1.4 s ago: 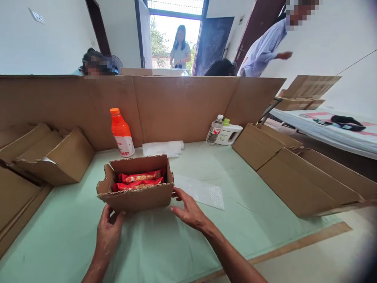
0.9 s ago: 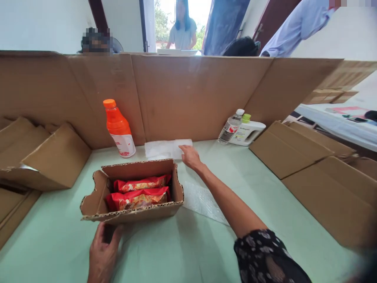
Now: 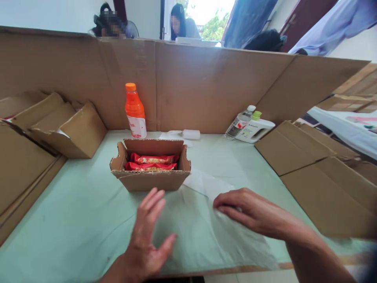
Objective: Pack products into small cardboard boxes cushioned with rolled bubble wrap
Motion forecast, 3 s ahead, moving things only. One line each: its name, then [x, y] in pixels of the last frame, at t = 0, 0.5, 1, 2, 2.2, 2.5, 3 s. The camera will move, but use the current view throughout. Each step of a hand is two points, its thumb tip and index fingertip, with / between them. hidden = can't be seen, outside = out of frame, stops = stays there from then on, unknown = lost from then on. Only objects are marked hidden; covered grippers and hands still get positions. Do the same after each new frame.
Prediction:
bubble wrap strip: [242, 240] [165, 225] [167, 218] [151, 228] [152, 225] [154, 222] [156, 230]
left hand: [167, 229]/[164, 200] [127, 222]/[131, 210] [143, 220]/[149, 217] [127, 261]/[137, 242] [136, 246]/[139, 224] [126, 254]/[141, 239] [140, 247]/[148, 245]
right hand: [220, 206]/[214, 212] [192, 198]/[190, 200] [188, 217]/[183, 209] [166, 259]/[158, 222] [159, 253]/[158, 226] [162, 236]/[161, 221] [161, 256]/[156, 246]

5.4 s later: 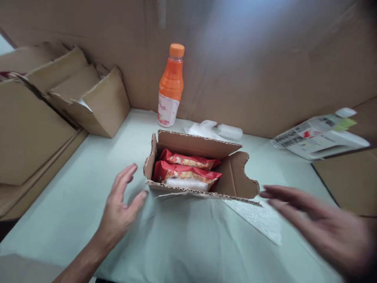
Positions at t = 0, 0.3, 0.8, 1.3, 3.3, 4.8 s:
cardboard box with red snack packs: [194, 169] [223, 164] [71, 165] [52, 149] [79, 153] [79, 153]
cardboard box with red and beige snack packs: hidden hidden hidden hidden outside [160, 162]
left hand: [144, 189]/[137, 167] [175, 181]/[168, 160] [65, 211]/[47, 197] [65, 193]/[38, 185] [186, 228]/[189, 218] [146, 187]/[135, 179]
right hand: [246, 200]/[245, 192] [229, 192]/[231, 187] [117, 157]/[114, 145] [93, 155]/[96, 142] outside [231, 154]/[226, 147]

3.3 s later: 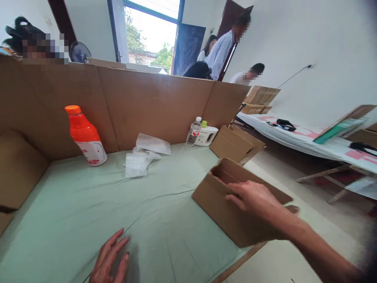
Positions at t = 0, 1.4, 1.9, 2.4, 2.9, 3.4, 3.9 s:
cardboard box with red and beige snack packs: [242, 203] [84, 197] [82, 202] [90, 192] [97, 183] [90, 196] [90, 196]
bubble wrap strip: [137, 165] [137, 165] [137, 165] [149, 140] [166, 167] [152, 227] [153, 253]
left hand: [125, 251]/[128, 239] [74, 239]/[59, 239] [71, 237]/[59, 242] unknown
right hand: [222, 195]/[226, 197] [152, 163]/[149, 160] [155, 165]/[152, 167] [157, 132]/[154, 132] [174, 166]/[169, 164] [156, 281]/outside [148, 220]/[143, 207]

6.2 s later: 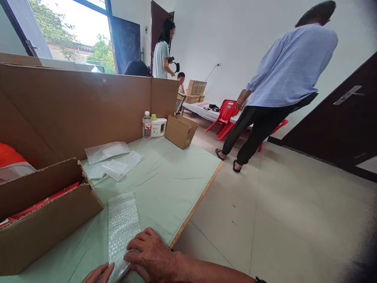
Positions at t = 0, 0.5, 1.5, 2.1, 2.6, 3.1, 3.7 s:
bubble wrap strip: [124, 233] [121, 240] [124, 238] [127, 233] [126, 232] [125, 233] [116, 231]
right hand: [129, 270]/[128, 261] [125, 263]/[122, 250] [135, 247]/[132, 241] [142, 256]/[138, 248] [140, 258]/[134, 247] [134, 245]/[132, 232] [134, 240]/[126, 236]

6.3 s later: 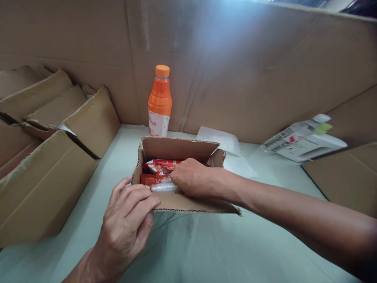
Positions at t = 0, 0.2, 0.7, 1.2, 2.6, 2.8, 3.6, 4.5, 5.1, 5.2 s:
cardboard box with red and beige snack packs: [177, 177] [178, 171] [183, 170] [128, 168] [109, 125] stops
cardboard box with white product carton: [348, 177] [348, 177] [348, 177] hidden outside [361, 199] [249, 252] [162, 186] [189, 166] [193, 165]
bubble wrap strip: [198, 201] [180, 188] [180, 188] [180, 188] hidden hidden hidden hidden hidden hidden
bubble wrap strip: [240, 166] [240, 166] [240, 166] [240, 166] [240, 166] [240, 166] [240, 166] [240, 180] [243, 216] [243, 216]
left hand: [145, 205]/[160, 202] [134, 202]/[124, 178] [157, 189]/[148, 172] [123, 228]/[102, 208] [155, 226]/[151, 202] [154, 228]/[154, 208] [202, 280]/[191, 227] [155, 218]/[141, 205] [168, 192]/[160, 177] [166, 192]/[161, 175]

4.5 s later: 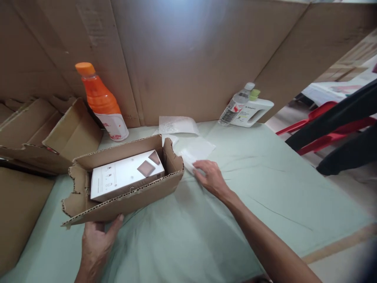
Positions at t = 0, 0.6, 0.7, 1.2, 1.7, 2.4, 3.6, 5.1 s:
cardboard box with white product carton: [124, 181] [143, 157] [146, 154] [145, 156] [149, 156] [144, 145] stops
bubble wrap strip: [196, 154] [195, 182] [195, 182] [186, 204] [185, 220] [170, 222] [155, 227] [148, 221]
left hand: [121, 212]/[107, 205] [130, 184]/[121, 173] [128, 185]/[122, 171] [149, 239]/[149, 214] [126, 175]/[119, 161] [158, 257]/[164, 238] [143, 249]/[147, 253] [135, 248]/[133, 229]
right hand: [193, 172]/[189, 170] [180, 178]/[177, 160] [188, 182]/[186, 168] [177, 255]/[180, 252] [176, 165]/[176, 153] [172, 177]/[169, 174] [191, 270]/[183, 251] [161, 245]/[155, 235]

